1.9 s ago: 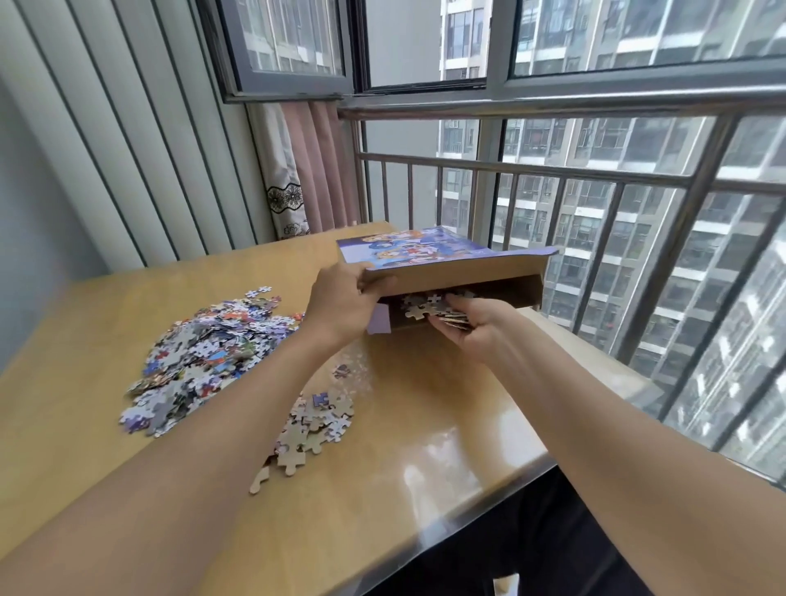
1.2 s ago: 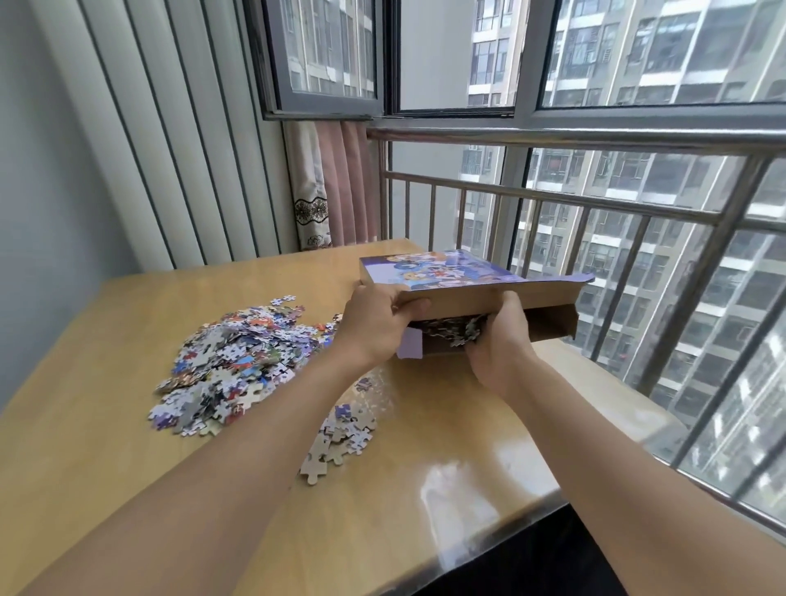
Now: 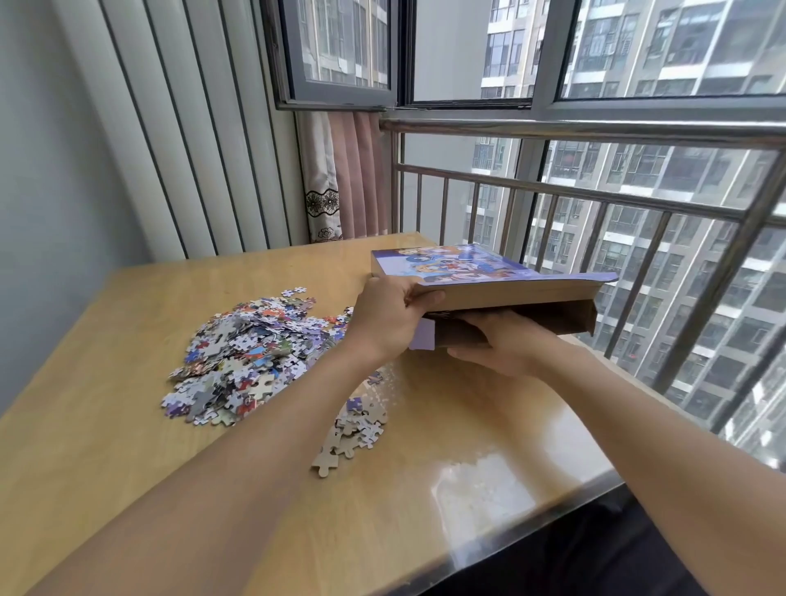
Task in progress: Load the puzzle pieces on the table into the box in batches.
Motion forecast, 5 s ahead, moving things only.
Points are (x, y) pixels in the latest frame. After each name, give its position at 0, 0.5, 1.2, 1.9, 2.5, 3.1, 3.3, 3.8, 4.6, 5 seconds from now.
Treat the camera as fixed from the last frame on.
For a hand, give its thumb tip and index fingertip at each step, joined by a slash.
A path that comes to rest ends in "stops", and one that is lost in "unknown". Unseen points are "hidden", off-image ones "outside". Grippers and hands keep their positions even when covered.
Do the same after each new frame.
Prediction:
purple puzzle box: (481, 288) (480, 286) (479, 308) stops
handful of puzzle pieces: hidden hidden hidden hidden (249, 363) (251, 346) (255, 346) (273, 337) (278, 345) (273, 349)
left hand: (437, 290)/(436, 284) (432, 286)/(431, 278) (397, 348)/(393, 327) (219, 357)/(210, 340) (221, 343)/(229, 333) (238, 338)/(239, 324) (220, 330)/(235, 317) (259, 337)/(255, 328) (261, 360)/(265, 325) (250, 360)/(260, 313)
right hand: (451, 348)/(449, 314) (493, 347)/(485, 317) (408, 302)/(393, 301) (264, 320)/(294, 329) (246, 385)/(269, 333) (248, 354)/(280, 332) (242, 371)/(264, 332) (260, 356)/(279, 320) (274, 340)/(279, 334) (260, 358)/(273, 339)

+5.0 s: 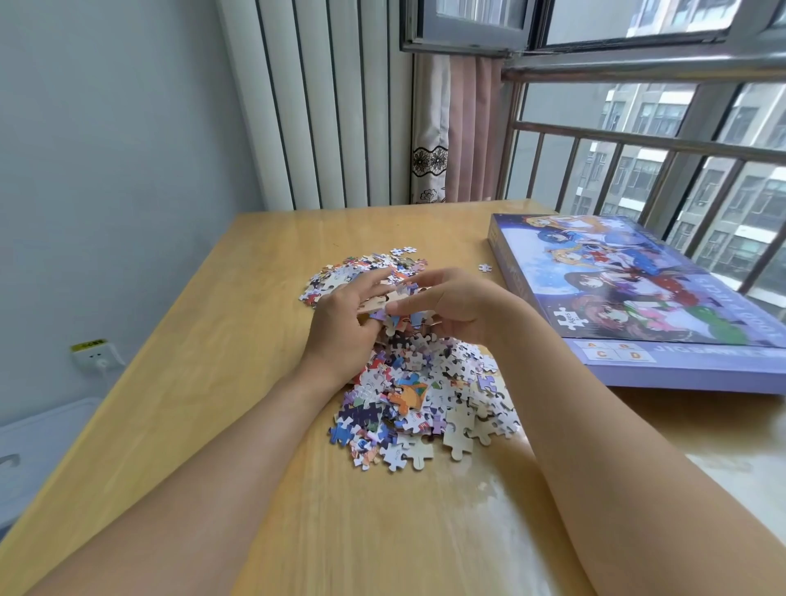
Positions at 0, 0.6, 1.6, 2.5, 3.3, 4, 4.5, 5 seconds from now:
purple puzzle box: (624, 295) (624, 295) (608, 267) (643, 261) (679, 197) (650, 195) (601, 228) (595, 264)
handful of puzzle pieces: (395, 307) (400, 300) (632, 292) (643, 297) (626, 226) hidden hidden hidden
left hand: (371, 315)/(387, 265) (359, 323)/(381, 275) (565, 312)/(556, 324) (638, 243)/(618, 241) (630, 145)/(625, 150) (495, 263)/(495, 245) (502, 269)/(495, 265) (483, 320)/(466, 327)
right hand: (385, 314)/(394, 296) (400, 278)/(404, 280) (627, 263)/(618, 264) (688, 277)/(674, 265) (671, 242)/(660, 242) (634, 218)/(621, 227) (596, 255)/(582, 236) (603, 343)/(593, 319)

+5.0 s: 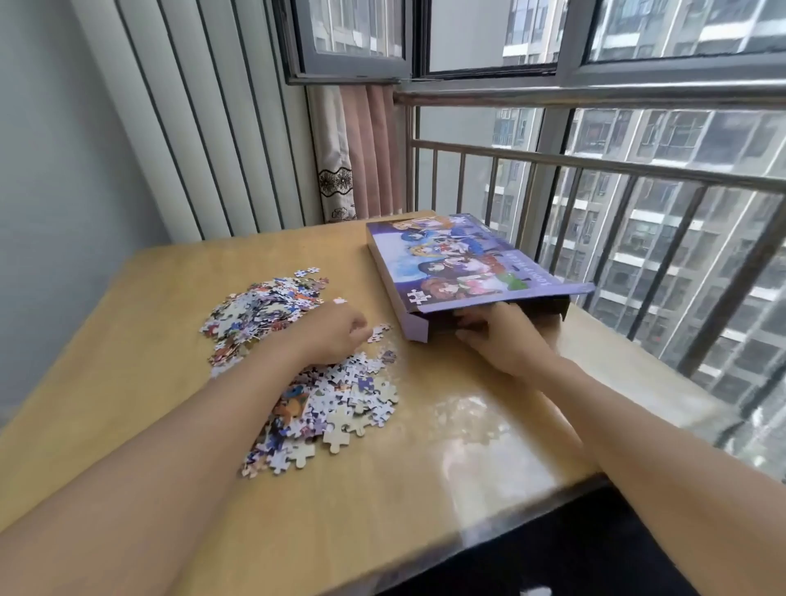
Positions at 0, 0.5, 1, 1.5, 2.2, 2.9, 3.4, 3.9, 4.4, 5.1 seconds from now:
handful of puzzle pieces: hidden hidden (296, 379) (294, 378) (298, 384) (299, 365) (293, 364) (295, 355) (317, 340) (324, 335)
left hand: (368, 329)/(358, 337) (325, 349)/(319, 316) (276, 347)/(279, 316) (276, 329)/(284, 315) (326, 403)/(304, 326) (334, 400)/(299, 308) (335, 412)/(307, 303) (328, 399)/(295, 301) (308, 349)/(289, 316) (280, 340)/(285, 316)
right hand: (465, 336)/(458, 316) (328, 381)/(380, 331) (288, 426)/(312, 329) (289, 411)/(308, 341) (273, 365)/(312, 369) (292, 381)/(309, 360) (273, 400)/(289, 370) (289, 385)/(306, 365) (294, 345)/(311, 341) (314, 332)/(323, 329)

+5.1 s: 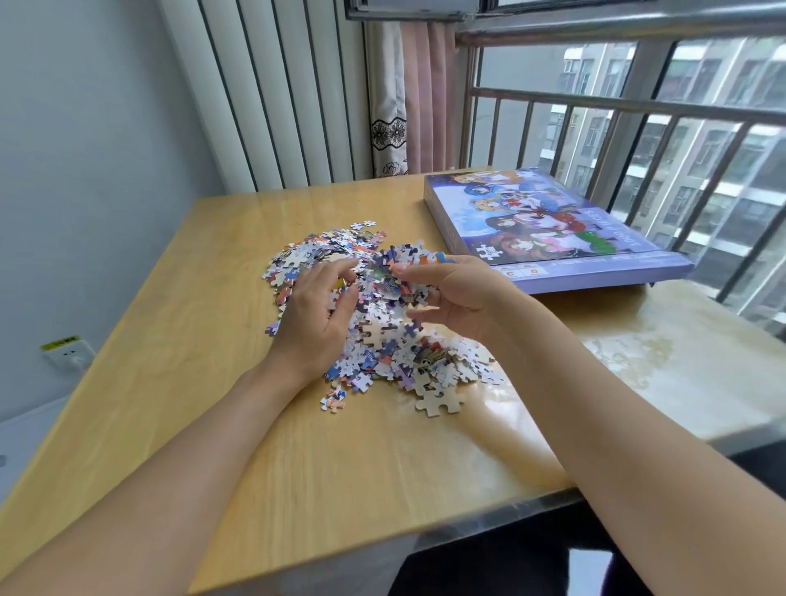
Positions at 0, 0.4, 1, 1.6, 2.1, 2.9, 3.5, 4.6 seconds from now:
purple puzzle box: (534, 229) (534, 229) (554, 213) (567, 196) (558, 171) (538, 217) (526, 237) (526, 237)
handful of puzzle pieces: (403, 280) (480, 292) (568, 260) (523, 232) (519, 200) hidden hidden hidden
left hand: (352, 284)/(357, 261) (451, 315)/(466, 248) (502, 201)/(494, 212) (493, 169)/(496, 189) (472, 122)/(476, 152) (484, 203)/(478, 233) (414, 340)/(416, 306) (356, 337)/(327, 263)
right hand: (391, 277)/(398, 275) (469, 293)/(463, 294) (555, 247)/(554, 249) (557, 231)/(551, 227) (551, 219)/(533, 199) (534, 271)/(508, 267) (427, 421)/(450, 344) (370, 326)/(381, 309)

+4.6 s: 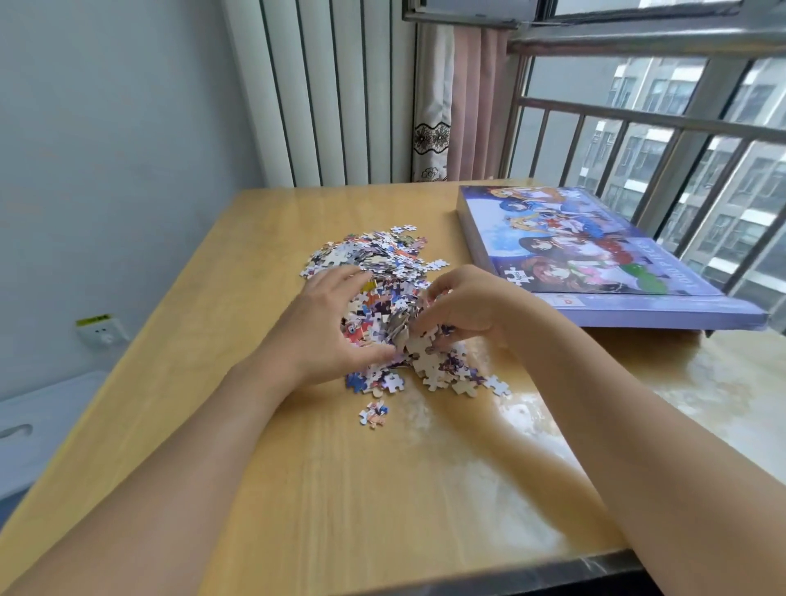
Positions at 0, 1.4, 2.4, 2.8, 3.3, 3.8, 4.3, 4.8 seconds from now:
handful of puzzle pieces: (391, 326) (376, 330) (380, 308) (392, 299) (392, 286) (389, 295) (392, 300) (392, 305)
left hand: (396, 346)/(371, 266) (364, 374)/(364, 302) (393, 310)/(368, 298) (379, 284)/(372, 280) (402, 302)/(382, 268) (392, 307)/(380, 284) (388, 301)/(380, 287) (390, 298)/(378, 285)
right hand: (411, 337)/(422, 319) (390, 353)/(392, 302) (365, 336)/(373, 280) (379, 311)/(400, 280) (388, 288)/(391, 270) (373, 297)/(395, 283) (386, 296)/(392, 279) (389, 311)/(390, 306)

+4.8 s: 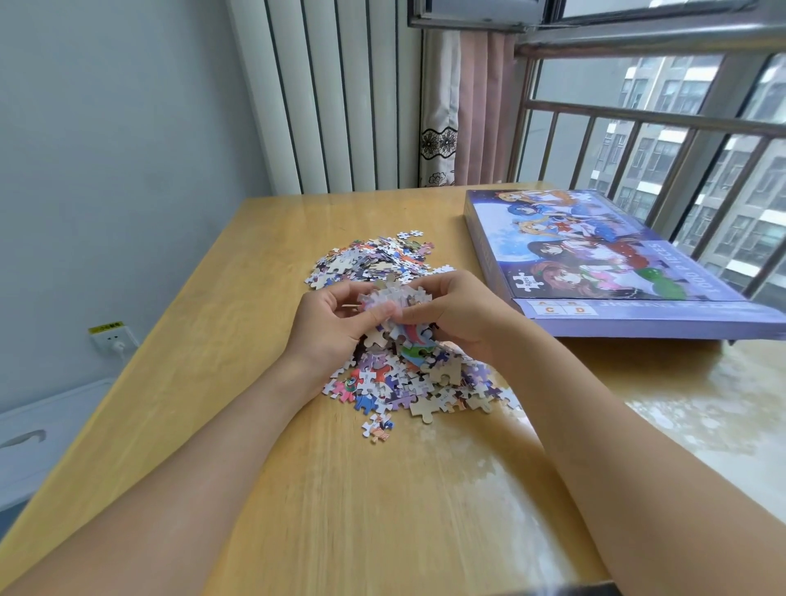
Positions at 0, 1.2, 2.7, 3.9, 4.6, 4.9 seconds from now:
purple puzzle box: (592, 262) (607, 238) (612, 234) (619, 223) (621, 227) (623, 229)
handful of puzzle pieces: (398, 313) (680, 301) (623, 284) (629, 255) stops
large puzzle piece: hidden (590, 358) (562, 360) (562, 360) (562, 360) (557, 368)
left hand: (395, 306)/(384, 293) (517, 298)/(526, 286) (567, 241)/(556, 243) (561, 211)/(553, 203) (565, 212)/(553, 209) (568, 214)/(556, 209)
right hand: (395, 320)/(396, 314) (579, 306)/(580, 302) (621, 272)/(619, 270) (696, 286)/(674, 258) (595, 304)/(589, 293) (559, 374)/(559, 361)

